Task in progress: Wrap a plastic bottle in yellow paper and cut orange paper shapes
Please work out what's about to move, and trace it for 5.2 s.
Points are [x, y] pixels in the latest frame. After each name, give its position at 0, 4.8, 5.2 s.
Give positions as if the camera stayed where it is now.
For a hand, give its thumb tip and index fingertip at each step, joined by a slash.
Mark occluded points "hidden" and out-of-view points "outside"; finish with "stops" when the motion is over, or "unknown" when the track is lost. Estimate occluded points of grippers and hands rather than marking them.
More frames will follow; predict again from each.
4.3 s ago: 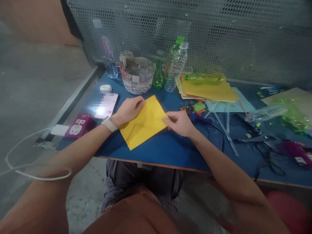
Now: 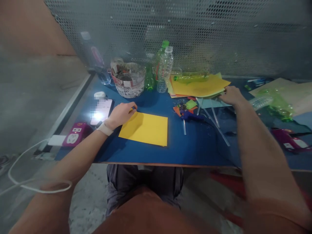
folded yellow paper sheet: [145, 128] [143, 122] [145, 114]
scissors with red and yellow handles: hidden [238, 110] [239, 101]
left hand: [134, 110]/[135, 110] [131, 104]/[138, 102] [127, 99]/[134, 92]

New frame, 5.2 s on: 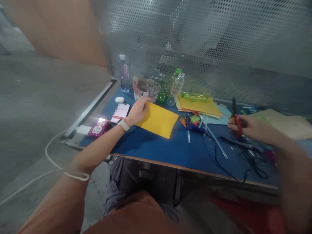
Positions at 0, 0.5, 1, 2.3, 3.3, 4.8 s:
folded yellow paper sheet: [157, 120] [160, 121] [177, 102] [163, 87] [171, 93] [169, 93]
scissors with red and yellow handles: [236, 121] [180, 121] [199, 115] [182, 118] [167, 126] [166, 125]
left hand: [145, 106]/[152, 101] [148, 103]/[154, 100] [162, 116]/[160, 113] [154, 104]/[150, 113] [163, 111]/[158, 122] [163, 111]/[155, 124]
right hand: [226, 127]/[230, 127] [163, 121]/[176, 118] [183, 110]/[188, 116] [173, 114]/[173, 122] [158, 124]/[164, 129] [160, 123]/[163, 131]

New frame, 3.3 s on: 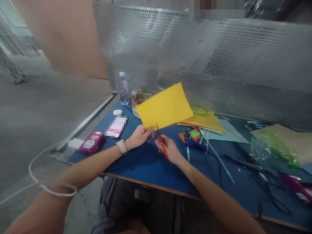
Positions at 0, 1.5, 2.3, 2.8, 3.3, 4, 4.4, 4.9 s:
folded yellow paper sheet: [165, 108] [163, 107] [156, 110] [155, 111] [157, 112] [160, 112] [160, 114] [161, 115]
left hand: [157, 126]/[152, 137] [157, 126]/[150, 139] [157, 125]/[150, 136] [147, 118]/[149, 122] unknown

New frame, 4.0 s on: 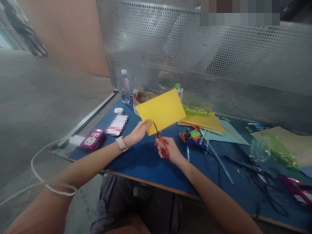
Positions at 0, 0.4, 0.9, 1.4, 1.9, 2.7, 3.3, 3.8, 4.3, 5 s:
folded yellow paper sheet: [161, 111] [161, 113] [162, 114] [163, 115] [166, 116] [165, 116] [164, 117] stops

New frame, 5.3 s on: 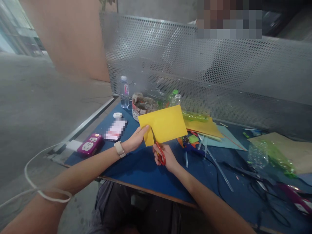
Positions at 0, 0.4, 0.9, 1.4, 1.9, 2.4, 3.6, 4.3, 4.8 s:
folded yellow paper sheet: [163, 125] [164, 125] [165, 127] [165, 126] [165, 126] [165, 126] [160, 129] [168, 127] [170, 128]

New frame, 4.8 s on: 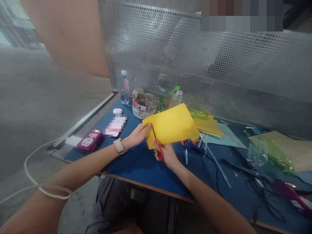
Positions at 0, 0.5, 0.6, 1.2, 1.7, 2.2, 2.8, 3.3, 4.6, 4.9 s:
folded yellow paper sheet: [170, 125] [164, 129] [160, 129] [158, 136] [165, 130] [170, 129] [168, 131] [148, 94] [159, 128] [157, 127]
left hand: [154, 124]/[156, 127] [154, 126]/[151, 132] [155, 126]/[152, 132] [157, 128]/[156, 131] [153, 123]/[156, 121] [154, 122]/[156, 122] [155, 126]/[157, 124] [137, 109]/[141, 104] [150, 119]/[149, 125] unknown
right hand: [149, 142]/[156, 151] [150, 141]/[156, 149] [149, 142]/[157, 148] [152, 140]/[157, 147] [152, 141]/[156, 150] [150, 141]/[154, 148] [151, 141]/[155, 149] [151, 143]/[156, 147] [157, 140]/[157, 143] [156, 140]/[154, 150]

